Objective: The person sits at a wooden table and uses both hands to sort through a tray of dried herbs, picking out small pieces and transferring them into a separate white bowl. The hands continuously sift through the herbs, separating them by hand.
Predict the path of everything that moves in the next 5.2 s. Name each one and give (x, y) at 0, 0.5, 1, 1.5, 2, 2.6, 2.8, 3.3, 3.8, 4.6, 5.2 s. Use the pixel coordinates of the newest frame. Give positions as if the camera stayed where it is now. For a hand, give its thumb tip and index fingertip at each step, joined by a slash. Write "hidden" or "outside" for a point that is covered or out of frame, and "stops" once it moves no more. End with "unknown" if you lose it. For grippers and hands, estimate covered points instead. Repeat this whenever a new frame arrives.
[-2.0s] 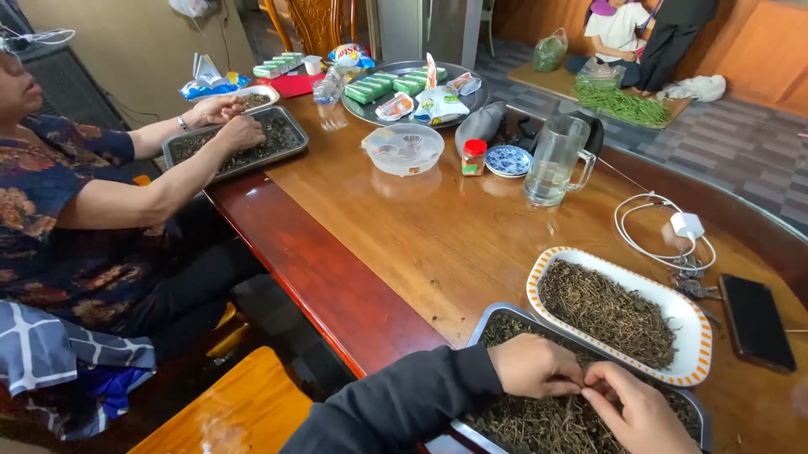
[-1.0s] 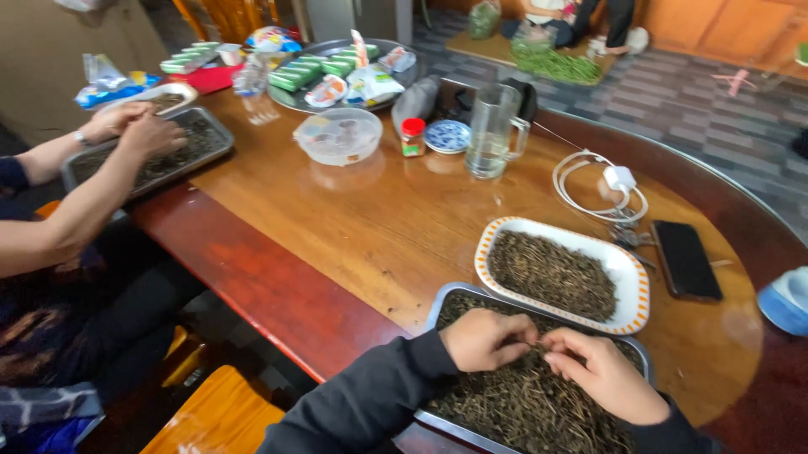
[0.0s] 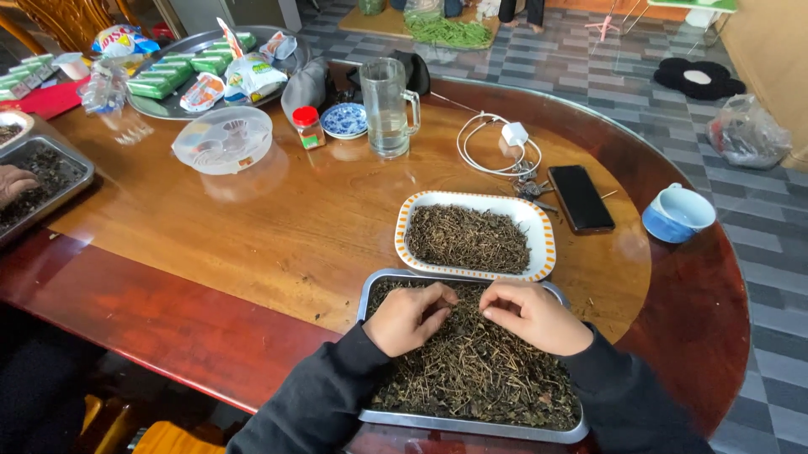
left hand: (448, 310)/(453, 300) (445, 313)/(457, 295) (454, 334)/(468, 275) (457, 362)/(457, 325) (451, 325)/(452, 322) (455, 352)/(452, 342) (452, 342)/(450, 339) (460, 331)/(455, 323) (451, 321)/(445, 322) (450, 318)/(451, 319) (445, 328)/(449, 340)
right hand: (486, 309)/(480, 309) (516, 265)/(516, 228) (462, 321)/(464, 321) (524, 262)/(518, 242) (474, 345)/(473, 342) (487, 328)/(487, 329) (518, 272)/(511, 252) (477, 351)/(473, 349) (498, 314)/(498, 314) (491, 323)/(491, 327) (492, 312)/(485, 316)

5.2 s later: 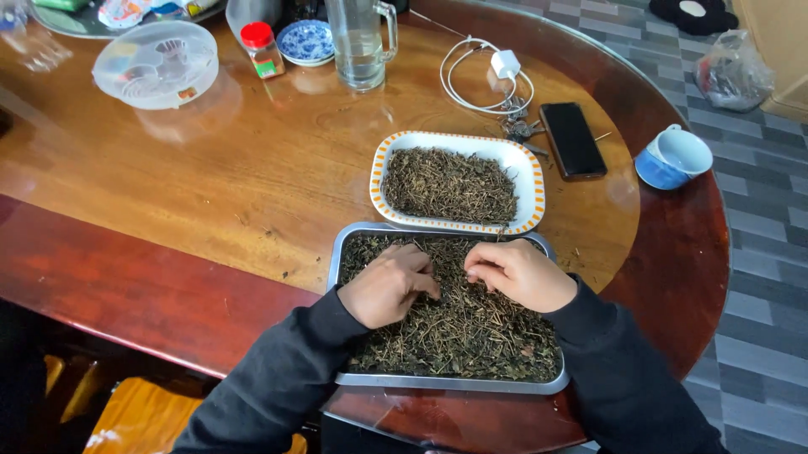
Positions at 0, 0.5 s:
right hand: (476, 268)/(469, 273) (469, 267)/(451, 248)

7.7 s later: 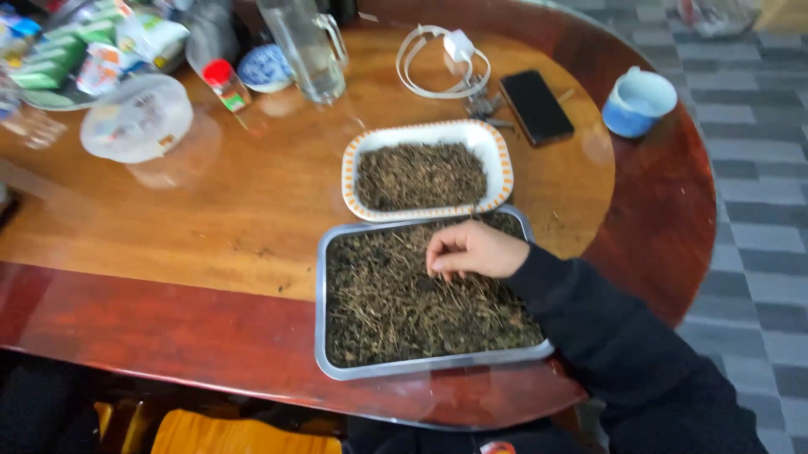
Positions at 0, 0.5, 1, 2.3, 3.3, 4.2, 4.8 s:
right hand: (434, 266)/(432, 269) (430, 269)/(428, 271) (439, 264)/(433, 267) (442, 251)/(426, 234) (451, 233)/(447, 233) (470, 187)/(465, 174) (426, 262)/(426, 262)

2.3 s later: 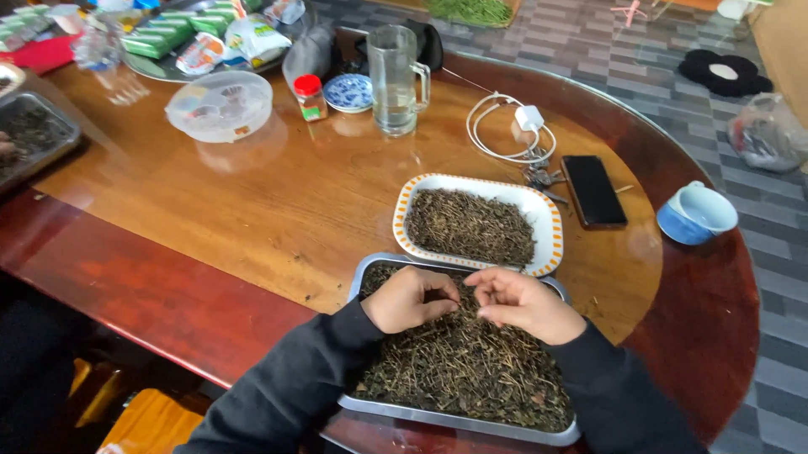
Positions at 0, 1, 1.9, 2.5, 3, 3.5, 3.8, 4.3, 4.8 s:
pile of dried herb leaves and stems: (461, 356) (459, 352) (462, 345) (449, 352) stops
left hand: (457, 306)/(459, 300) (453, 306)/(461, 294) (451, 291)/(458, 283) (436, 263)/(444, 252) (432, 280)/(447, 263) (433, 279)/(442, 278) (421, 330)/(425, 323) (432, 321)/(432, 313) (428, 303)/(449, 294)
right hand: (480, 313)/(468, 292) (491, 297)/(487, 296) (521, 257)/(518, 244) (461, 319)/(461, 319) (454, 336)/(452, 333) (480, 335)/(485, 336) (480, 345)/(486, 349) (487, 343)/(492, 345) (490, 329)/(486, 324)

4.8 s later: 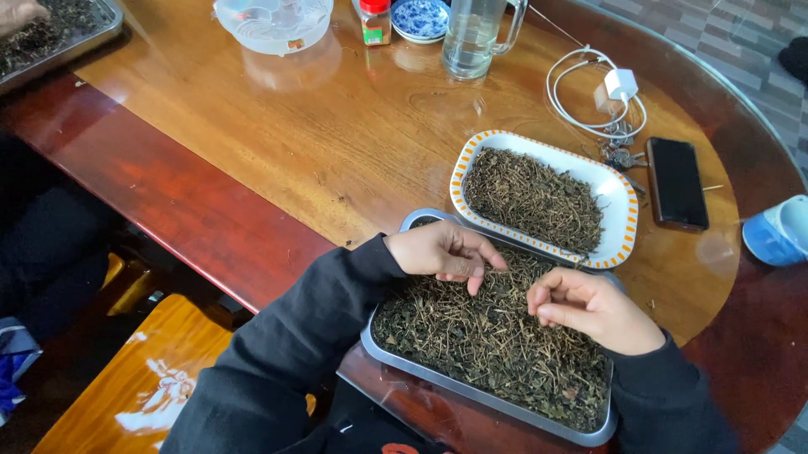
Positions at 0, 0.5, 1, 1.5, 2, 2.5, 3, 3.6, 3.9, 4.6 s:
left hand: (479, 274)/(505, 269) (458, 314)/(467, 307) (488, 273)/(491, 279) (441, 349)/(470, 341) (469, 328)/(477, 331) (482, 261)/(490, 260) (480, 264)/(486, 264) (482, 258)/(489, 264) stops
right hand: (538, 313)/(535, 307) (530, 315)/(523, 313) (524, 320)/(524, 323) (556, 291)/(556, 286) (552, 301)/(537, 280) (515, 345)/(501, 340) (521, 316)/(522, 317) (559, 283)/(546, 278) (583, 247)/(569, 240) (506, 294)/(500, 274)

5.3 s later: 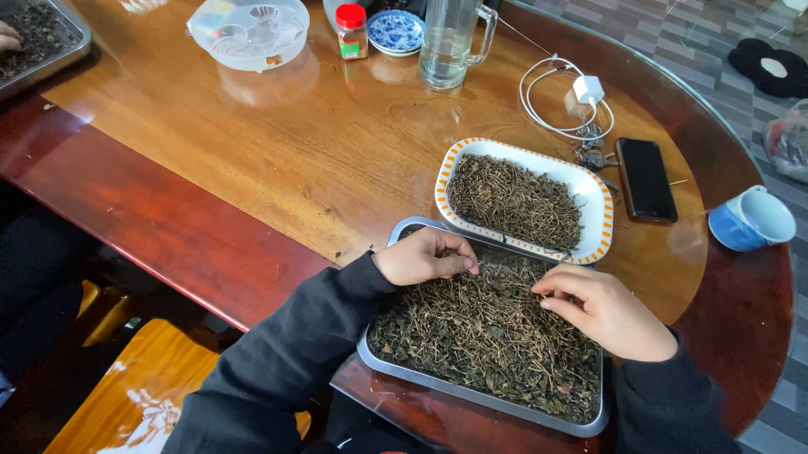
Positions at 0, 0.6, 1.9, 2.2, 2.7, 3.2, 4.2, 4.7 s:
pile of dried herb leaves and stems: (484, 330) (484, 330) (485, 329) (485, 329) (485, 329) (485, 329) (493, 324) (496, 315)
left hand: (473, 264)/(478, 272) (465, 257)/(467, 261) (471, 254)/(474, 256) (469, 253)/(472, 255) (540, 170)/(535, 198) (532, 243)/(537, 239) (468, 330)/(501, 284) (495, 343)/(513, 349)
right hand: (542, 303)/(532, 295) (546, 313)/(539, 284) (521, 273)/(509, 238) (541, 266)/(533, 236) (571, 262)/(559, 244) (566, 309)/(558, 296) (526, 343)/(513, 286) (556, 299)/(548, 280)

